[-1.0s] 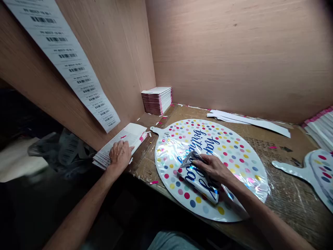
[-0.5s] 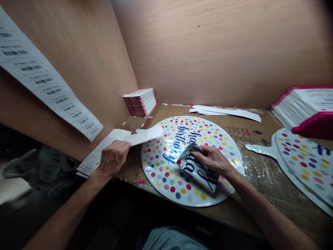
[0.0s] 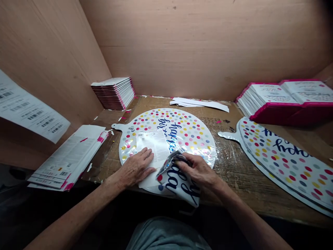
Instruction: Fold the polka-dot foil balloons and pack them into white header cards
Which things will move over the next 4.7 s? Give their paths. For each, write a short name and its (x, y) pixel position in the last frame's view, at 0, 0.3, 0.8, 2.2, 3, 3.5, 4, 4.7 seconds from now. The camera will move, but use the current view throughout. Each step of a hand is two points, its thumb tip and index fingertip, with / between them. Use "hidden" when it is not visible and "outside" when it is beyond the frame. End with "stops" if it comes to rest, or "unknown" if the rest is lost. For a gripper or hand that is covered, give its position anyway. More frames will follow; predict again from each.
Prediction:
polka-dot foil balloon: (180, 181) (167, 177) (168, 165) hidden hidden hidden hidden hidden
white header card: (155, 156) (144, 142) (153, 128) (158, 146) (184, 167) (188, 168) (190, 171) (184, 164)
left hand: (154, 168)/(155, 157) (147, 159)/(149, 162) (158, 151)/(157, 146) (146, 148)/(169, 153) (181, 166)/(181, 156) (182, 167)/(181, 156) (184, 168)/(184, 158) (180, 190)/(180, 193)
right hand: (177, 162)/(175, 165) (167, 160)/(166, 148) (173, 144)/(174, 147) (166, 175)/(156, 163) (188, 184)/(186, 184) (189, 186)/(189, 184) (198, 209)/(207, 207) (195, 189)/(194, 190)

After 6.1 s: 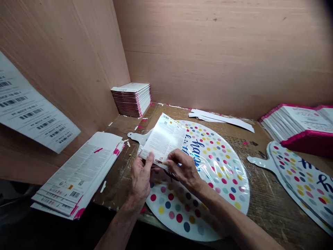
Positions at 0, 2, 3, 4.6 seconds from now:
white header card: (163, 141) (134, 86) stops
polka-dot foil balloon: (200, 167) (194, 173) (199, 168) (199, 177)
left hand: (156, 151)/(155, 152) (145, 143)/(142, 147) outside (159, 127)/(174, 129)
right hand: (161, 168)/(163, 171) (146, 146)/(149, 152) (214, 150)/(217, 154) (203, 140)/(199, 133)

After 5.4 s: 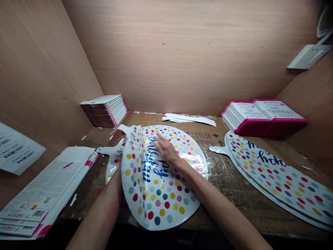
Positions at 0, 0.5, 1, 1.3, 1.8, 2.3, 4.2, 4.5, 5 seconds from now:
polka-dot foil balloon: (162, 174) (173, 172) (174, 171) (180, 167) (177, 150) (171, 140) (184, 149) (165, 174) (146, 161)
right hand: (157, 145)/(154, 140) (186, 143)/(180, 137) (177, 172)/(174, 154) (187, 196)/(193, 176) (179, 149)/(178, 153) (195, 142)/(197, 149) unknown

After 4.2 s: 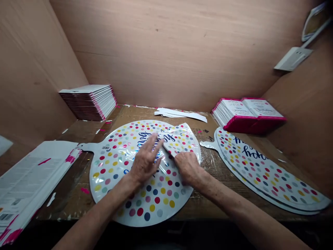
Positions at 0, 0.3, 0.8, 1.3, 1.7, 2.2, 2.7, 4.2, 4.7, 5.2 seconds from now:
white header card: (86, 89) (86, 89) (86, 89) (86, 89) (86, 89) (86, 89) (86, 89) (144, 166) (143, 156) (140, 148)
polka-dot foil balloon: (176, 144) (155, 169) (136, 157) (136, 157) (142, 169) (144, 155) (141, 172) (165, 193) (161, 196) (161, 186)
left hand: (161, 152)/(161, 138) (139, 173)/(146, 166) (121, 169)/(117, 160) (128, 165)/(129, 155) (123, 170)/(141, 161) (133, 158)/(129, 153) (133, 156)/(131, 154) (144, 184)/(142, 172) (137, 178)/(139, 180) (138, 173)/(140, 176)

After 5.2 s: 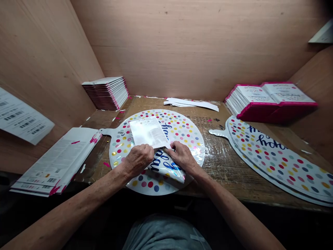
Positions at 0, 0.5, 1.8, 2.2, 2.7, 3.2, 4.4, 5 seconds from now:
white header card: (149, 134) (159, 127) (153, 145) (169, 160) (175, 163) (179, 167) (178, 155) (152, 135)
left hand: (147, 152)/(149, 156) (157, 151)/(158, 150) (144, 141)/(164, 144) (163, 152)/(162, 146) (174, 162)/(176, 152) (178, 164)/(181, 155) (172, 167)/(165, 160) (144, 148)/(145, 148)
right hand: (166, 149)/(171, 151) (174, 146)/(177, 149) unknown

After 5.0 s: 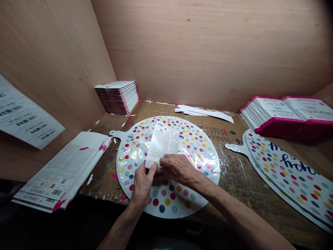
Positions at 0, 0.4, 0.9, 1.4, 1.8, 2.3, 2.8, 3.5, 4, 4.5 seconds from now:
white header card: (163, 144) (135, 117) (116, 83) stops
polka-dot foil balloon: (169, 161) (169, 161) (169, 161) (174, 158) (175, 161) (178, 160) (177, 160) (191, 161) (205, 161) (194, 163)
left hand: (159, 162)/(158, 160) (124, 123)/(124, 127) (129, 146)/(125, 140) (146, 176)/(142, 161) (122, 143)/(125, 141) (128, 140)/(131, 137) (131, 139)/(130, 134) (191, 175)/(185, 159) (193, 169)/(180, 175) (181, 155)/(182, 153)
right hand: (163, 168)/(165, 170) (129, 202)/(128, 197) (138, 158)/(144, 165) (119, 149)/(120, 148) (133, 140)/(134, 140) (137, 137)/(135, 142) (147, 136)/(147, 140) (191, 150)/(190, 147) (181, 198)/(187, 165) (213, 196)/(195, 174)

